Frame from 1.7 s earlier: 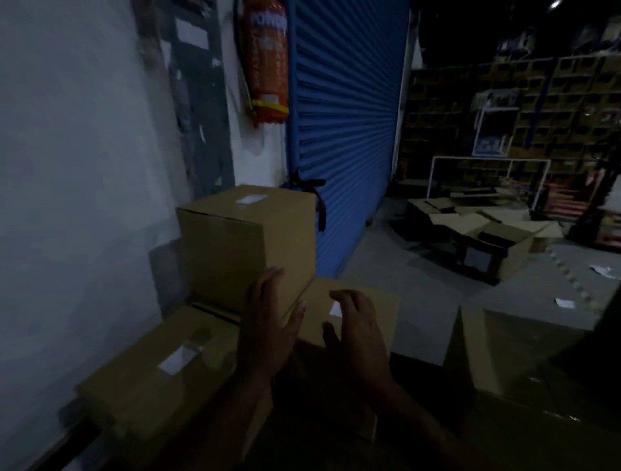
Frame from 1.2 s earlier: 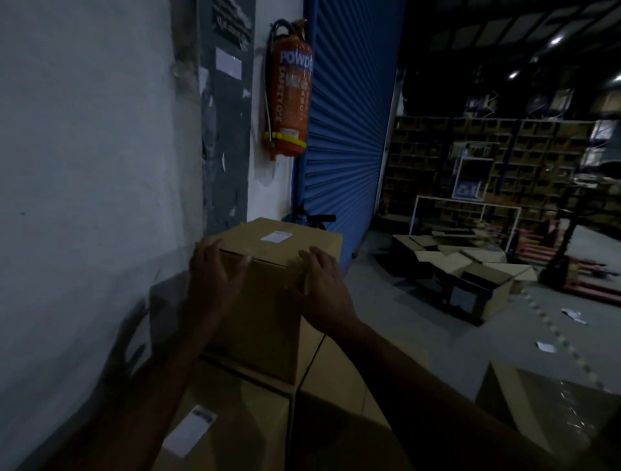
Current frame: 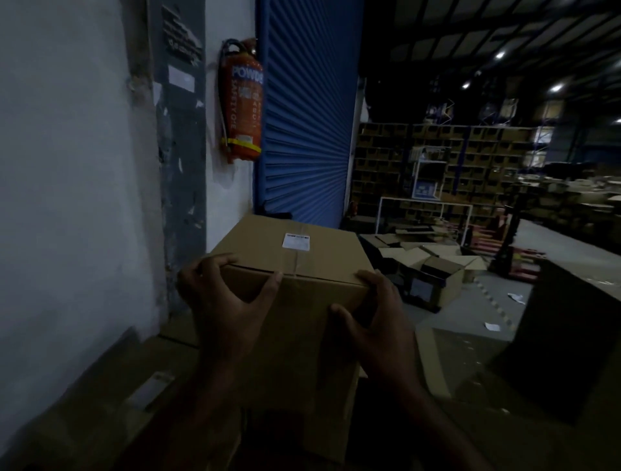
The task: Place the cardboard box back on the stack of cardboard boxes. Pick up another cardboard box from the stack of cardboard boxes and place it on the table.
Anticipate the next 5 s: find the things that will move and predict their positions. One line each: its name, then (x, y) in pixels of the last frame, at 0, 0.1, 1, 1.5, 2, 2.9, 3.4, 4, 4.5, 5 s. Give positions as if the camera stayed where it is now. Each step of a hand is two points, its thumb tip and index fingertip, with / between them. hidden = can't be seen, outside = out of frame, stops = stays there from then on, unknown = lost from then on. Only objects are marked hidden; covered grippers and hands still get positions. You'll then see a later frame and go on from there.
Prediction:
brown cardboard box: (291, 311) (315, 333) outside outside outside outside stops
white barcode label: (296, 242) (340, 265) outside outside outside outside outside outside outside outside
left hand: (281, 279)/(233, 256) (323, 302)/(267, 275) outside outside outside outside outside outside outside outside
right hand: (334, 310)/(360, 269) (377, 344)/(405, 297) outside outside outside outside outside outside outside outside

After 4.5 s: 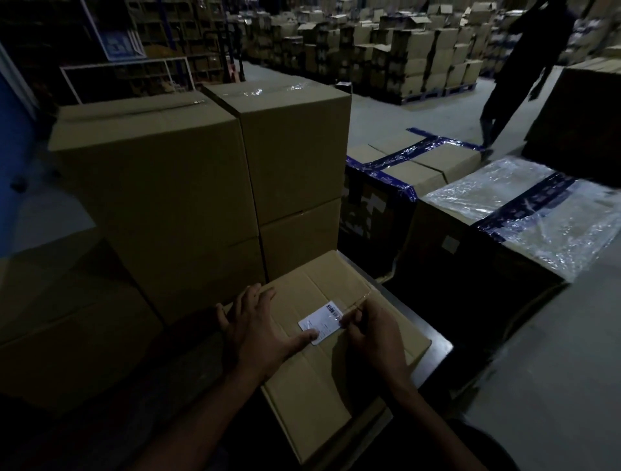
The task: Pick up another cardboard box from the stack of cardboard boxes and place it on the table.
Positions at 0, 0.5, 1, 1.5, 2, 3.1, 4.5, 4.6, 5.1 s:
brown cardboard box: (328, 352) (328, 352) (327, 346) (314, 345) (315, 346) (329, 359) stops
white barcode label: (321, 321) (321, 321) (320, 322) (312, 325) (312, 325) (316, 333) stops
left hand: (317, 329)/(273, 286) (317, 327)/(272, 286) (299, 312)/(268, 293) (300, 323)/(247, 276) (310, 329)/(261, 284) (306, 345)/(250, 293) (311, 336)/(276, 284) (310, 336)/(276, 285) (312, 332)/(272, 288)
right hand: (346, 322)/(347, 322) (349, 325)/(350, 322) (338, 348)/(340, 341) (324, 320)/(326, 308) (323, 323)/(329, 311) (329, 320)/(329, 314) (333, 345)/(338, 334) (333, 345)/(338, 338) (332, 356)/(339, 347)

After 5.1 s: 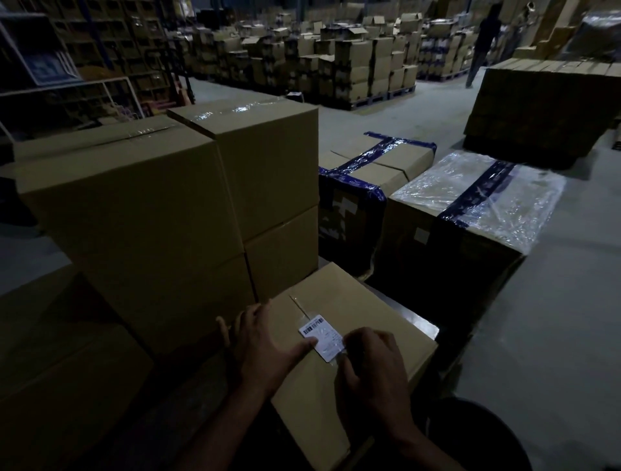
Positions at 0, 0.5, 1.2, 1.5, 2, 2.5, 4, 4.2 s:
right hand: (339, 358)/(345, 348) (333, 333)/(338, 321) (337, 338)/(341, 324) (338, 335)/(347, 323) (336, 336)/(342, 322) (329, 333)/(337, 319) (332, 331)/(335, 314) (340, 337)/(345, 320)

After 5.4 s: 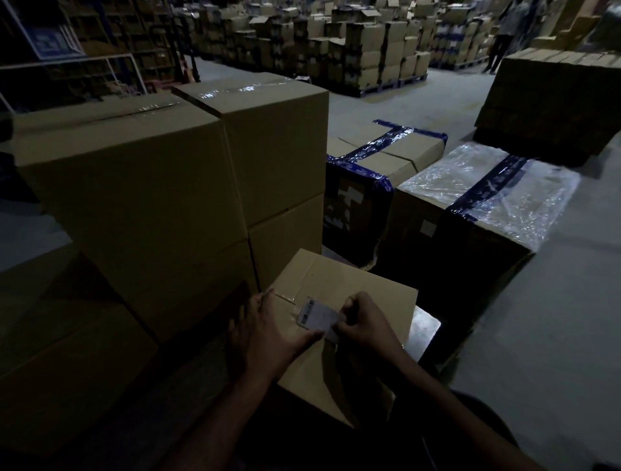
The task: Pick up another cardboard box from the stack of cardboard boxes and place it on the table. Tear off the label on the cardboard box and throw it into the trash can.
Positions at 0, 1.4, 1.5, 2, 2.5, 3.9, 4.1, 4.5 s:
brown cardboard box: (340, 345) (340, 345) (340, 345) (340, 345) (340, 345) outside outside outside
white barcode label: (320, 319) (499, 410) (511, 424) (512, 441) hidden hidden hidden hidden
left hand: (322, 329)/(269, 284) (505, 436)/(495, 405) (504, 445)/(496, 411) (516, 427)/(501, 391) (495, 358)/(471, 327) outside unknown
right hand: (334, 325)/(344, 310) (509, 430)/(503, 429) (522, 447)/(519, 446) (527, 449)/(532, 465) (465, 353)/(460, 346) outside outside outside

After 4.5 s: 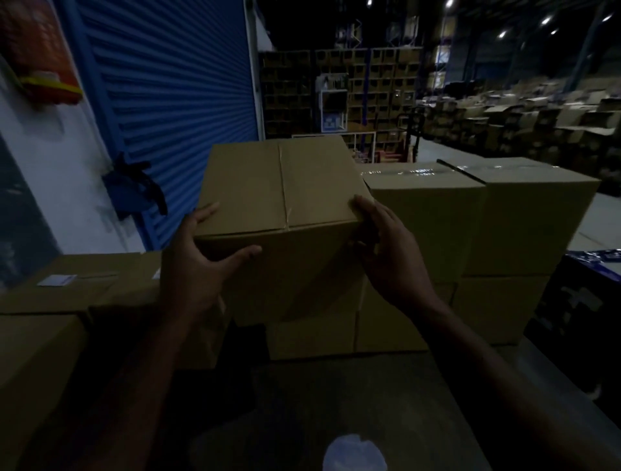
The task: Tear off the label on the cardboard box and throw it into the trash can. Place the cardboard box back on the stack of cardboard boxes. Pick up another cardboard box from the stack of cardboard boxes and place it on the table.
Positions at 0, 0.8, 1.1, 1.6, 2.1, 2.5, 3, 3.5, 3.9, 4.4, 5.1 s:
brown cardboard box: (283, 223) (307, 221) (348, 241) stops
brown cardboard box with label: (34, 374) (34, 374) (34, 374) (34, 374) (34, 374) outside (49, 421) (216, 421) (360, 424) (463, 418) (520, 422)
left hand: (258, 246)/(217, 201) (290, 209)/(263, 186) (277, 220)/(242, 190) (141, 296)/(113, 272) outside outside outside (162, 428)/(120, 423) (333, 423)/(289, 393) (444, 408)/(393, 354) (520, 401)/(458, 332)
right hand: (354, 245)/(357, 197) (355, 218)/(360, 191) (337, 231)/(342, 216) (161, 300)/(165, 294) outside outside (31, 406)/(58, 380) (217, 451)/(247, 412) (398, 464)/(423, 441) (511, 447)/(541, 441) (538, 413)/(553, 405)

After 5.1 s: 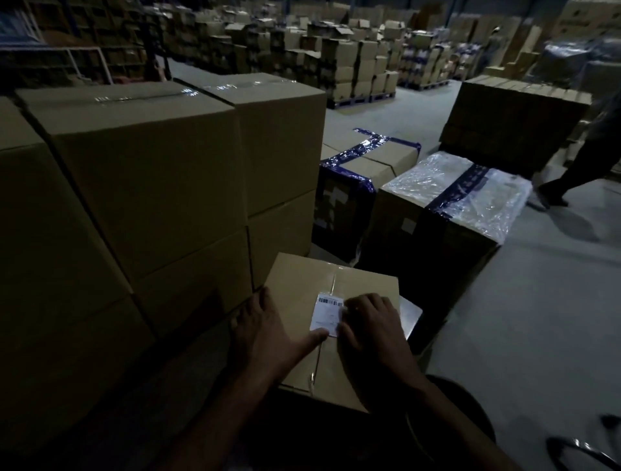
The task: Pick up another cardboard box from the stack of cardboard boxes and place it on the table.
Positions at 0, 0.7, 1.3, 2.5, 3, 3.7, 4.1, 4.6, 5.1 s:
brown cardboard box with label: (330, 335) (329, 337) (329, 337) (329, 337) (324, 337) (341, 343) stops
left hand: (326, 328)/(261, 285) (329, 327)/(264, 281) (329, 327)/(265, 280) (332, 329)/(267, 282) (302, 318)/(258, 284) (340, 311)/(283, 263) (336, 314)/(282, 272) stops
right hand: (339, 324)/(345, 309) (330, 312)/(330, 297) (331, 309)/(331, 298) (343, 317)/(350, 303) (352, 325)/(357, 313) (337, 311)/(341, 294) (339, 314)/(345, 297) (342, 322)/(348, 309) (351, 324)/(355, 316)

